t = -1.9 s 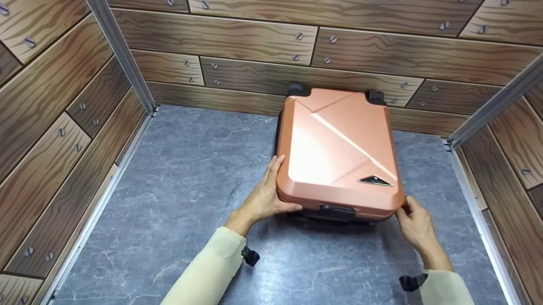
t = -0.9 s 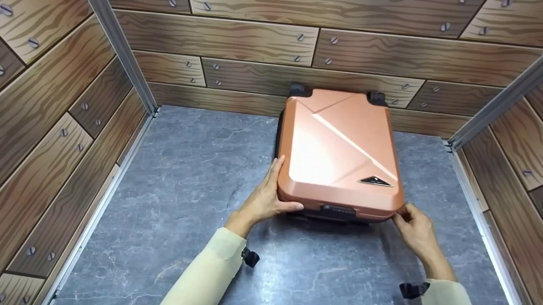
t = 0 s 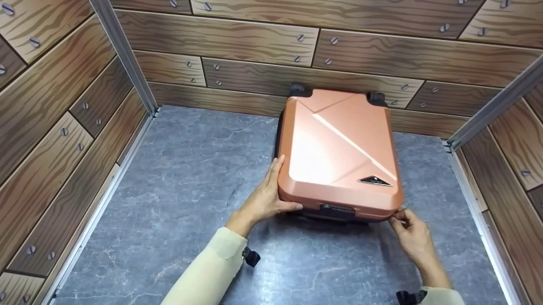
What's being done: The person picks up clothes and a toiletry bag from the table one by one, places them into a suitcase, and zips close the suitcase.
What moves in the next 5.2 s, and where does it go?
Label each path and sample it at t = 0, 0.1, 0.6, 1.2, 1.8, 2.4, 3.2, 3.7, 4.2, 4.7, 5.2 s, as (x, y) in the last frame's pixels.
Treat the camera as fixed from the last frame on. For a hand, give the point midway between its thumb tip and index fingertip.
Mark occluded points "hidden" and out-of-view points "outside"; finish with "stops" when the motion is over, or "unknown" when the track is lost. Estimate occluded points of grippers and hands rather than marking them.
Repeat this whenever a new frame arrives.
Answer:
right hand: (395, 221) (394, 222) (392, 226) (392, 227) (389, 229) (389, 229) (389, 228) (390, 230) (388, 232) (383, 232) (389, 227)

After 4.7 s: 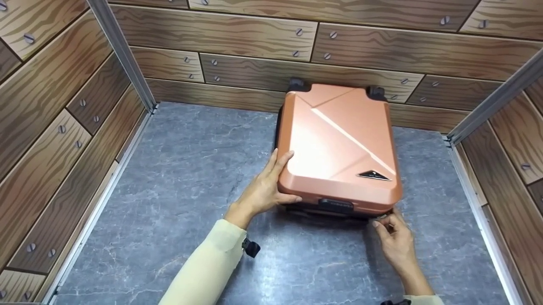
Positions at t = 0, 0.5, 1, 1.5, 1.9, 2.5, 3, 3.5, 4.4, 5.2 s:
right hand: (382, 226) (389, 222) (385, 225) (380, 226) (373, 227) (368, 225) (372, 225) (363, 225) (358, 223) (350, 223)

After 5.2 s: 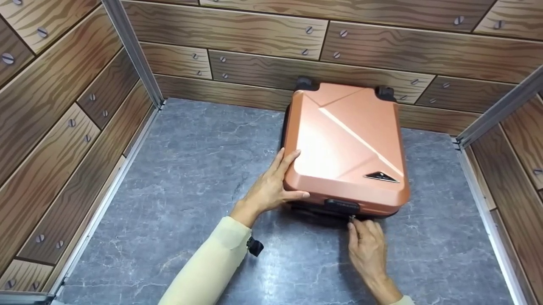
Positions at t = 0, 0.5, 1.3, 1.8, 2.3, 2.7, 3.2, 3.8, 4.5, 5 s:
right hand: (356, 223) (350, 226) (345, 225) (344, 225) (339, 224) (332, 223) (326, 221) (321, 220) (306, 217) (304, 217)

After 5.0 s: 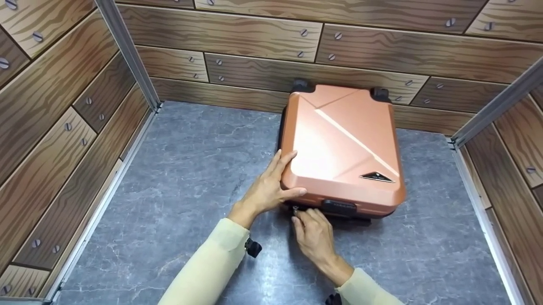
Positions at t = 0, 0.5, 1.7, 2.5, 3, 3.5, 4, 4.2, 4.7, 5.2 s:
rose-gold hard-shell suitcase: (341, 149) (341, 150) (341, 150) (340, 150) (338, 152) (332, 156) (323, 161) stops
left hand: (308, 174) (309, 175) (303, 165) (299, 149) (299, 154) (298, 169) (300, 189) (296, 185) (279, 134) (280, 122)
right hand: (301, 218) (294, 218) (321, 210) (395, 179) (396, 178) (397, 177) (395, 167) (397, 170) (383, 194) (369, 205)

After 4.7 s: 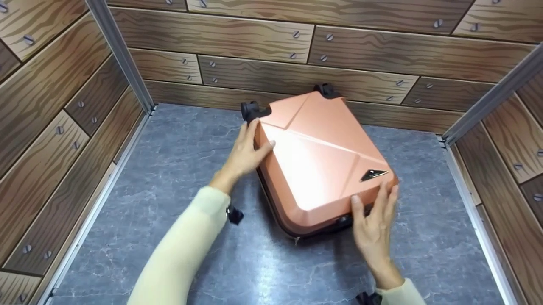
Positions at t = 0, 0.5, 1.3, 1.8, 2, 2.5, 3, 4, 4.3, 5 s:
rose-gold hard-shell suitcase: (321, 160) (319, 160) (307, 162) (304, 158) (303, 157) (303, 157) (302, 151) stops
left hand: (273, 134) (274, 123) (258, 145) (257, 163) (256, 157) (251, 154) (255, 178) (265, 173) stops
right hand: (376, 191) (363, 203) (373, 177) (370, 171) (360, 182) (344, 198) (361, 180) (371, 193) (368, 200) (371, 207)

